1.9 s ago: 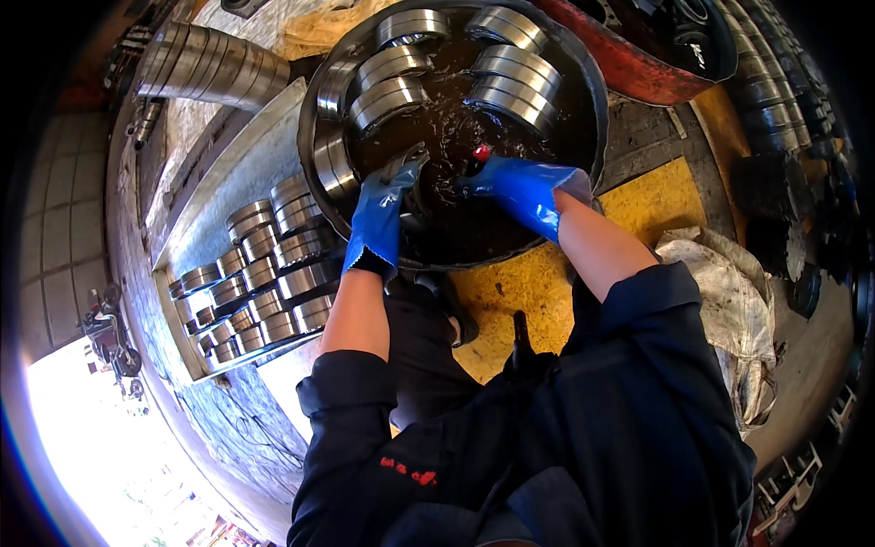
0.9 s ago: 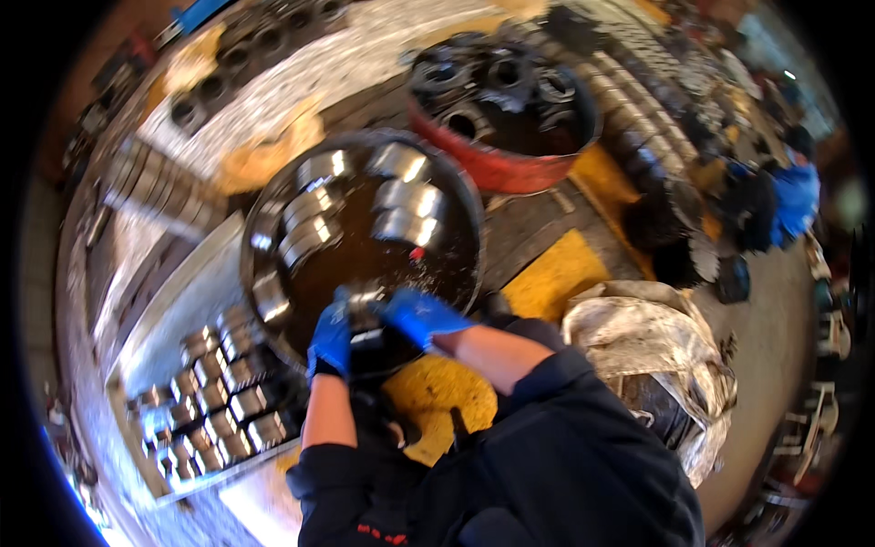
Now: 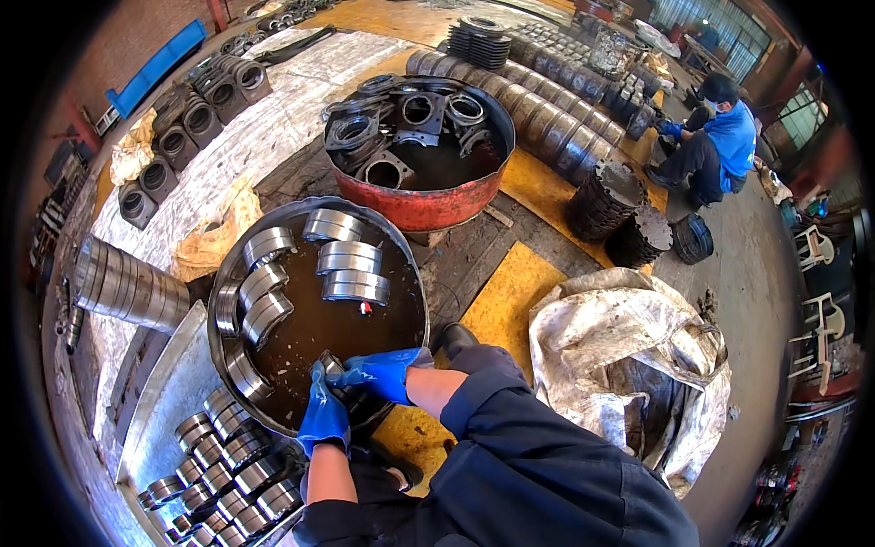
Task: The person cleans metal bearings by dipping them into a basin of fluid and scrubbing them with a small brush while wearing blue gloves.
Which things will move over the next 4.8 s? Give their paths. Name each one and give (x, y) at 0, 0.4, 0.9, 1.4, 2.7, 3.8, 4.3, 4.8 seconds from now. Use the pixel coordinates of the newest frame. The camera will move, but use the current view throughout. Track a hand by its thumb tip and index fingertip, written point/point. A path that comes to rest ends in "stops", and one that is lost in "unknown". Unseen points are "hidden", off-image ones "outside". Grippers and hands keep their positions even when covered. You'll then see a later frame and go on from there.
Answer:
steel roller bearing: (335, 372) (319, 360) (313, 343) (318, 346) (340, 367) (329, 360) (332, 348) (331, 355)
left hand: (313, 367)/(339, 366) (294, 365)/(323, 356) (274, 372)/(280, 354) (273, 370)/(281, 354) (293, 379)/(319, 358) (311, 342)/(324, 328) stops
right hand: (334, 379)/(341, 386) (310, 385)/(318, 389) (302, 393)/(320, 365) (303, 395)/(326, 368) (324, 403)/(322, 385) (318, 411)/(322, 390) (328, 378)/(336, 354) (320, 398)/(320, 373)

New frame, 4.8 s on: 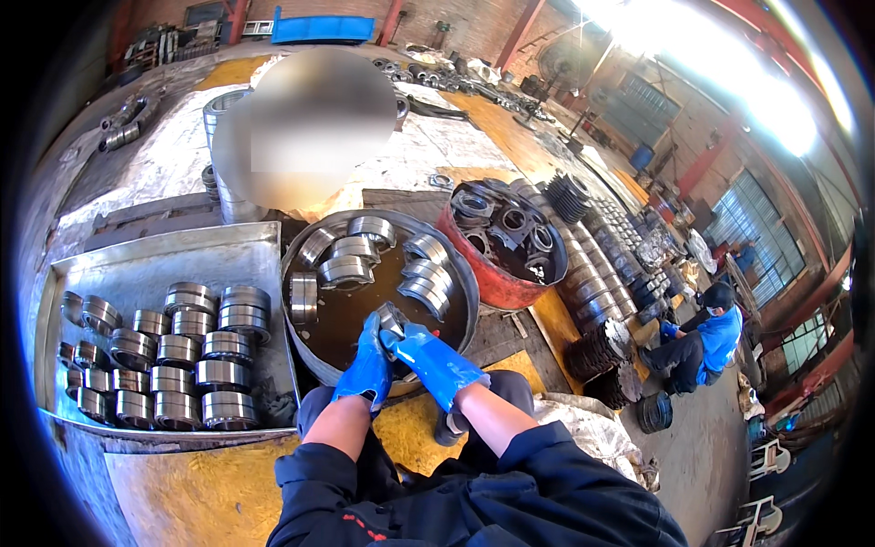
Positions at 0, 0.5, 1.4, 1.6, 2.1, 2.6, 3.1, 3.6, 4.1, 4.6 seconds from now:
left hand: (374, 312)/(391, 311) (382, 314)/(407, 313) (387, 310)/(409, 310) (386, 309)/(408, 312) (390, 310)/(412, 310) (388, 309)/(410, 314) (393, 311)/(415, 310) (390, 310)/(414, 310) (392, 306)/(416, 315) (390, 307)/(418, 318)

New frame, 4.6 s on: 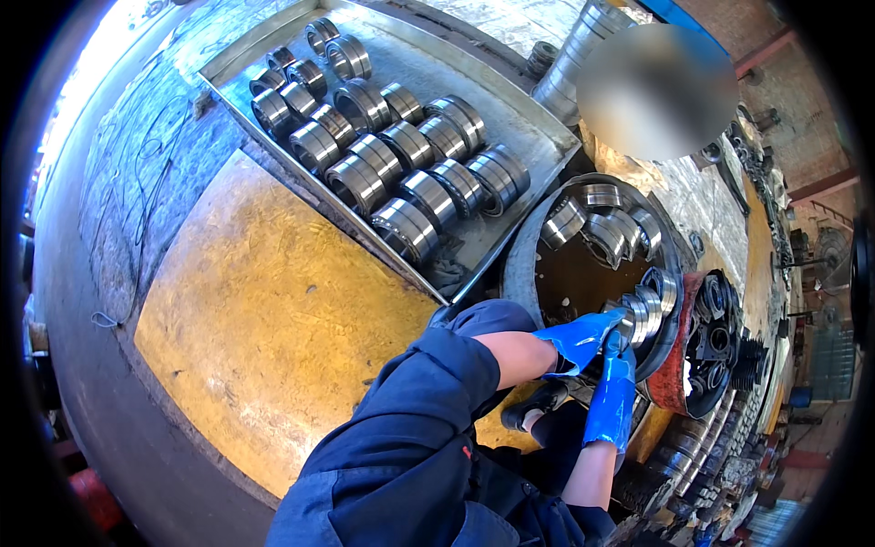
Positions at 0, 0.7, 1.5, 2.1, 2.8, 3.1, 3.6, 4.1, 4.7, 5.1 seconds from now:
steel roller bearing: (618, 321) (618, 323) (619, 323) (618, 325) (566, 218) (498, 191) (483, 213) (476, 209) (483, 205) (486, 208)
left hand: (622, 310)/(630, 340) (620, 313)/(630, 336) (623, 312)/(632, 332) (624, 318)/(632, 336) (577, 203)/(580, 201) (498, 180)/(510, 183) (485, 199)/(497, 199) (480, 199)/(490, 197) (460, 181)/(463, 190) (589, 219)/(595, 221)
right hand: (612, 331)/(611, 327) (610, 329)/(609, 329) (613, 331)/(610, 329) (613, 334)/(610, 330) (609, 244)/(594, 252) (524, 197)/(520, 209) (512, 205)/(514, 219) (490, 190)/(491, 206) (506, 187)/(499, 193) (590, 236)/(567, 221)

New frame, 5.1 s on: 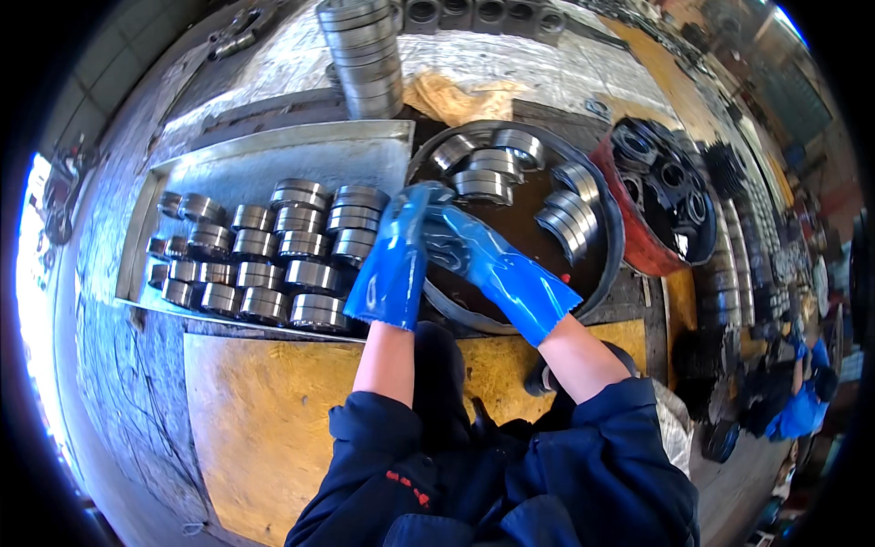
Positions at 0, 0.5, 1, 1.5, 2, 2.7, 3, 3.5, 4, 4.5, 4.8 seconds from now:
steel roller bearing: (562, 234) (562, 234) (566, 228) (537, 240) (528, 253) (513, 250) (502, 236) (504, 241) (488, 233) (502, 229) (499, 228)
left hand: (427, 200)/(440, 194) (489, 218)/(484, 218) (530, 223)/(526, 220) (538, 269)/(538, 248) (511, 271)/(517, 224) (493, 268)/(485, 249) (495, 255)/(481, 243) (502, 254)/(495, 248) (490, 245)/(493, 244) (503, 238)/(495, 230) (505, 238)/(497, 229)
right hand: (446, 210)/(422, 212) (545, 260)/(567, 253) (564, 262)/(593, 255) (550, 273)/(563, 244) (543, 300)/(544, 297) (503, 320)/(504, 312) (469, 292)/(464, 279) (458, 280)/(454, 273) (455, 266)/(448, 268) (468, 280)/(459, 283) (481, 271)/(474, 274)

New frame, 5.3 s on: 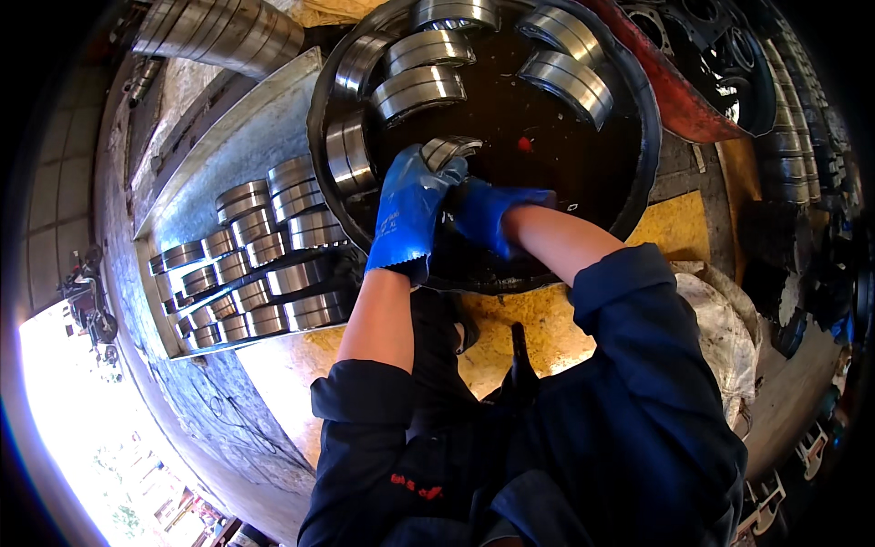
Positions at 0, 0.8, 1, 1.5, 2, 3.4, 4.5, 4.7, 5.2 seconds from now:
right hand: (448, 207)/(445, 208) (449, 208)/(449, 208) (452, 201)/(448, 206) (451, 190)/(445, 197) (447, 227)/(446, 221) (449, 205)/(442, 203) (441, 218)/(436, 217) (451, 194)/(444, 199) (453, 213)/(444, 208)

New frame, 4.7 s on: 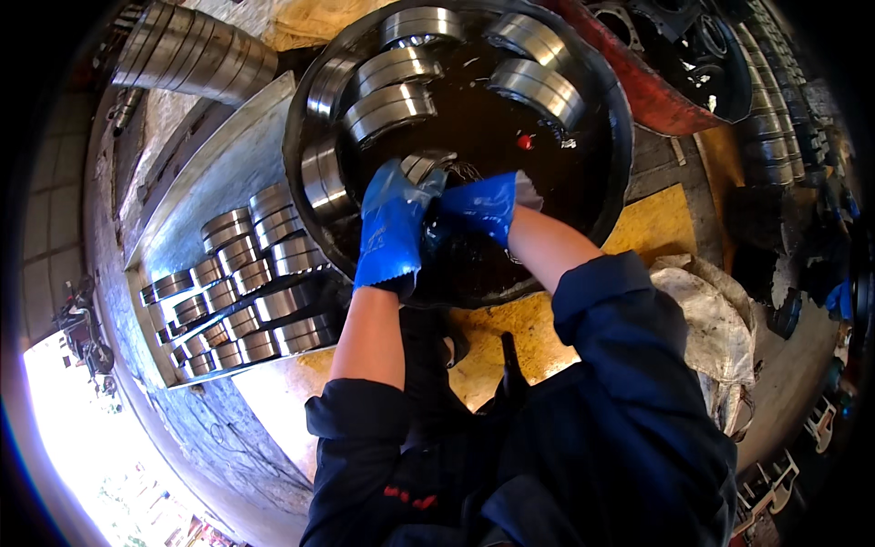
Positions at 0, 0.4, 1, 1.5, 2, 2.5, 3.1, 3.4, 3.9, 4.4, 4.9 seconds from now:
steel roller bearing: (428, 168) (419, 171) (434, 171) (427, 170) (418, 170) (422, 171) (427, 170) (429, 169) (424, 169) (418, 171) (452, 185)
left hand: (433, 184)/(418, 167) (439, 177)/(418, 169) (439, 175)/(417, 171) (434, 178)/(413, 174) (435, 178)/(411, 173) (442, 178)/(421, 172) (439, 180)/(414, 167) (443, 180)/(417, 167) (442, 177)/(425, 165) (430, 180)/(417, 176) (475, 207)/(443, 197)
right hand: (426, 210)/(420, 216) (429, 230)/(420, 226) (423, 214)/(423, 205) (420, 233)/(443, 216) (430, 201)/(424, 202) (427, 211)/(420, 212) (423, 229)/(415, 229) (430, 226)/(422, 225) (431, 216)/(421, 218) (417, 250)/(406, 248) (502, 215)/(504, 216)

